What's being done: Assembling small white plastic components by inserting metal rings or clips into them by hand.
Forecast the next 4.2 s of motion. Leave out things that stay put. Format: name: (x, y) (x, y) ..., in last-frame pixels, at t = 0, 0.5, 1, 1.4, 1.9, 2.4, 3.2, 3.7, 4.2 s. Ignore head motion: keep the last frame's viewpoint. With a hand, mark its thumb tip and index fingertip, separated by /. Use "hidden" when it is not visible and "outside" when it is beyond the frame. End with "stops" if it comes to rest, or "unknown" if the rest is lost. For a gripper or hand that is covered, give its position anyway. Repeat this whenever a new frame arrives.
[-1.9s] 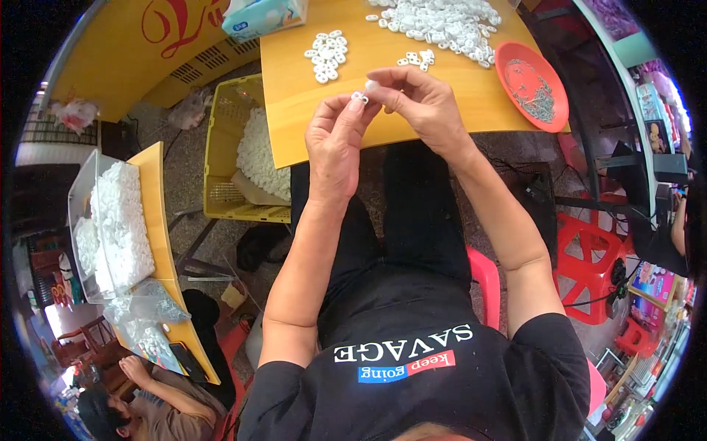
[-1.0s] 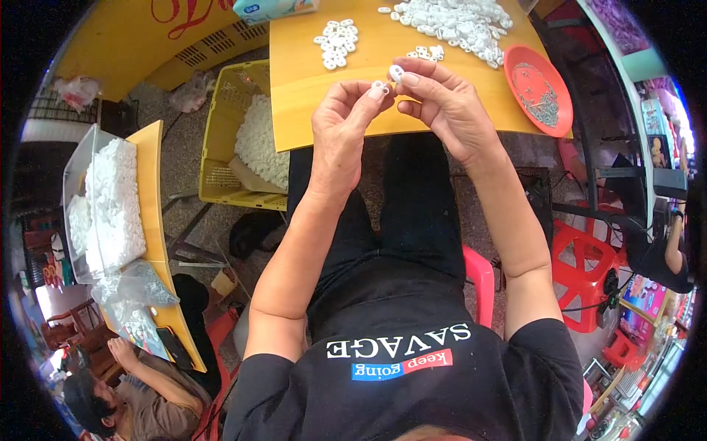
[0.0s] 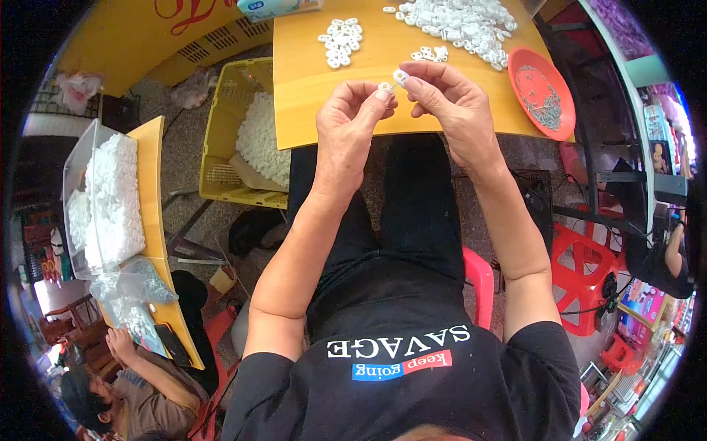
white oval plastic shell: (401, 77) (391, 82) (383, 84) (385, 86) (367, 99) (263, 99) hidden hidden hidden
white two-hole plastic insert: hidden hidden hidden hidden hidden hidden hidden (417, 87) (391, 86)
left hand: (385, 88)/(385, 90) (386, 89)/(386, 94) (380, 93)/(380, 92) (383, 92)/(383, 92) (368, 102)/(385, 91) (274, 102)/(277, 89) (368, 92)/(369, 78) (408, 95)/(415, 80) (389, 88)/(393, 82)
right hand: (413, 80)/(403, 70) (401, 86)/(393, 78) (396, 87)/(388, 79) (397, 88)/(389, 79) (389, 100)/(379, 64) (392, 84)/(387, 72) (418, 61)/(425, 60) (424, 84)/(417, 96) (534, 92)/(532, 86)

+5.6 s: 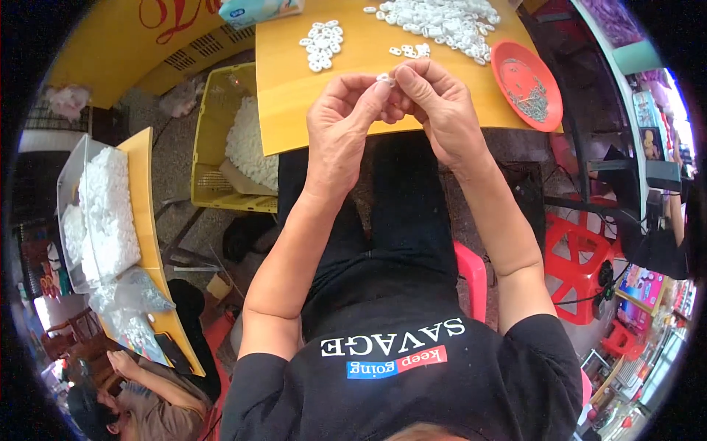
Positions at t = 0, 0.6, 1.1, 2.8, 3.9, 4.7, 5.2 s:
white two-hole plastic insert: (384, 78) (387, 90) hidden (385, 102) hidden (323, 92) (318, 94)
white oval plastic shell: (326, 63) (326, 63) (326, 63) (326, 63) (326, 63) (326, 63) (342, 59)
small metal clip: (393, 77) (393, 85) (398, 85) (392, 100) (382, 99) hidden hidden
right hand: (404, 71)/(392, 75) (406, 80)/(396, 87) (413, 82)/(401, 88) (398, 102)/(404, 102) (391, 100)/(387, 98) (339, 59)/(338, 59) (345, 60)/(345, 54)

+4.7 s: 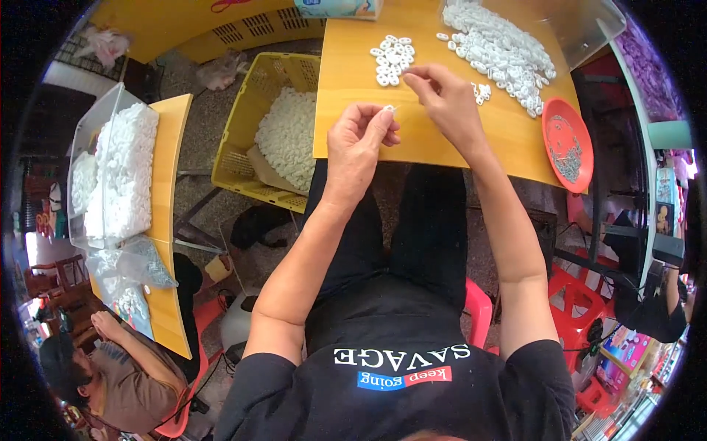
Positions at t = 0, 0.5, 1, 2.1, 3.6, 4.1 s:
white two-hole plastic insert: (389, 109) (383, 109) (411, 111) (443, 131) (439, 134) hidden
white oval plastic shell: (393, 79) (407, 79) (433, 108) (458, 126) (446, 131) (429, 146)
left hand: (391, 112)/(391, 114) (382, 112)/(383, 115) (409, 114)/(409, 118) (442, 132)/(435, 138) (439, 138)/(435, 139) (430, 152)/(446, 139)
right hand: (409, 79)/(406, 78) (411, 81)/(411, 75) (445, 101)/(434, 97) (469, 124)/(457, 115) (456, 136)/(446, 125) (447, 149)/(442, 102)

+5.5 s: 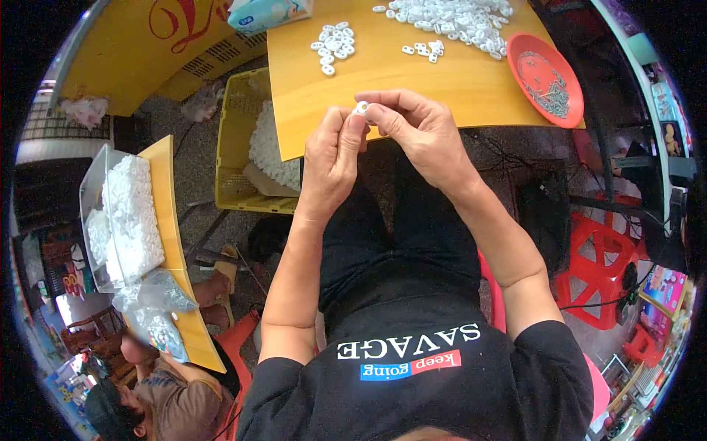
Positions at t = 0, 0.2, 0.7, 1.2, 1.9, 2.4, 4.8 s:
white oval plastic shell: (362, 108) (361, 107) (361, 111) (357, 121) (248, 110) hidden hidden
left hand: (357, 115)/(363, 127) (362, 114)/(367, 126) (339, 110)/(368, 104) (353, 125)/(381, 116) (255, 109)/(237, 96) (316, 110)/(305, 91) (394, 96)/(393, 93)
right hand: (374, 108)/(361, 99) (372, 108)/(361, 100) (370, 109)/(369, 76) (373, 120)/(364, 80) (422, 43)/(418, 36) (406, 47)/(409, 44) (526, 67)/(524, 63)

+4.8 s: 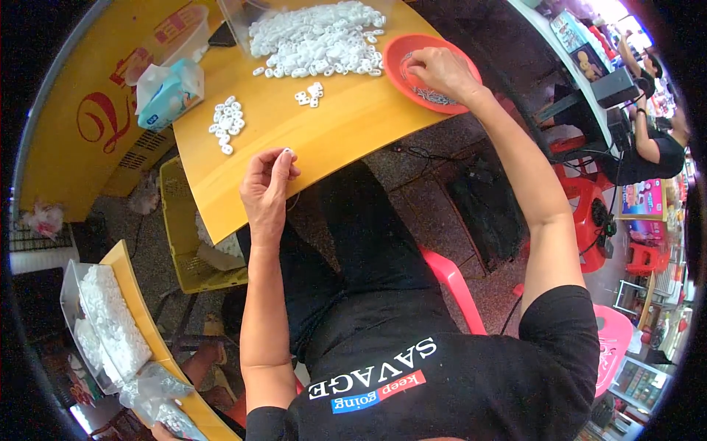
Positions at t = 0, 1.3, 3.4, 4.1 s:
white two-hole plastic insert: (287, 152) (283, 154) (278, 166) (282, 164)
small metal clip: hidden (311, 132) (284, 165) (287, 162)
left hand: (287, 155)/(287, 151) (282, 157)/(287, 153) (282, 172)/(284, 168) (279, 168)/(284, 167)
right hand: (412, 69)/(411, 65) (317, 128)/(315, 133) (292, 166)/(295, 159) (296, 157)/(294, 154)

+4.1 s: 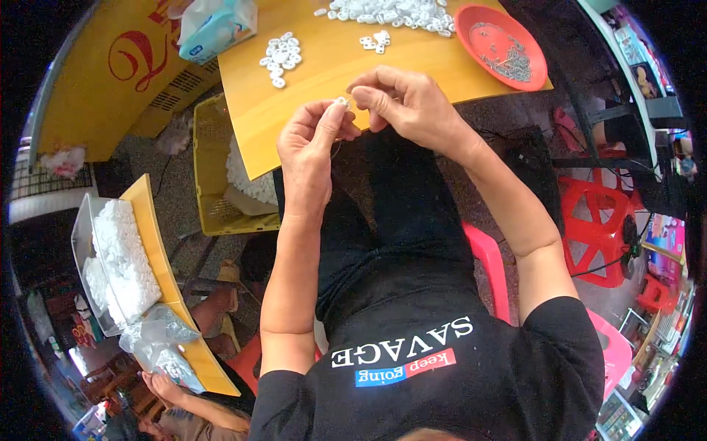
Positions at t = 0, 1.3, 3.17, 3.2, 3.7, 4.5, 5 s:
white two-hole plastic insert: (341, 103) (260, 134) (333, 106) (333, 105) (330, 103) (332, 83) (332, 84)
white oval plastic shell: (278, 83) (272, 77) (345, 94) (344, 94) (341, 90) (345, 71) (343, 71)
small metal clip: (347, 100) hidden hidden hidden hidden (337, 82) (337, 82)
left hand: (338, 105)/(342, 106) (257, 137)/(263, 138) (327, 110)/(333, 112) (328, 110)/(333, 112) (327, 106)/(330, 111) (329, 84)/(331, 90) (330, 84)/(330, 87)
right hand: (358, 96)/(354, 94) (279, 80)/(288, 71) (356, 90)/(342, 79) (356, 90)/(342, 80) (353, 86)/(344, 76) (356, 72)/(345, 61) (356, 72)/(343, 65)

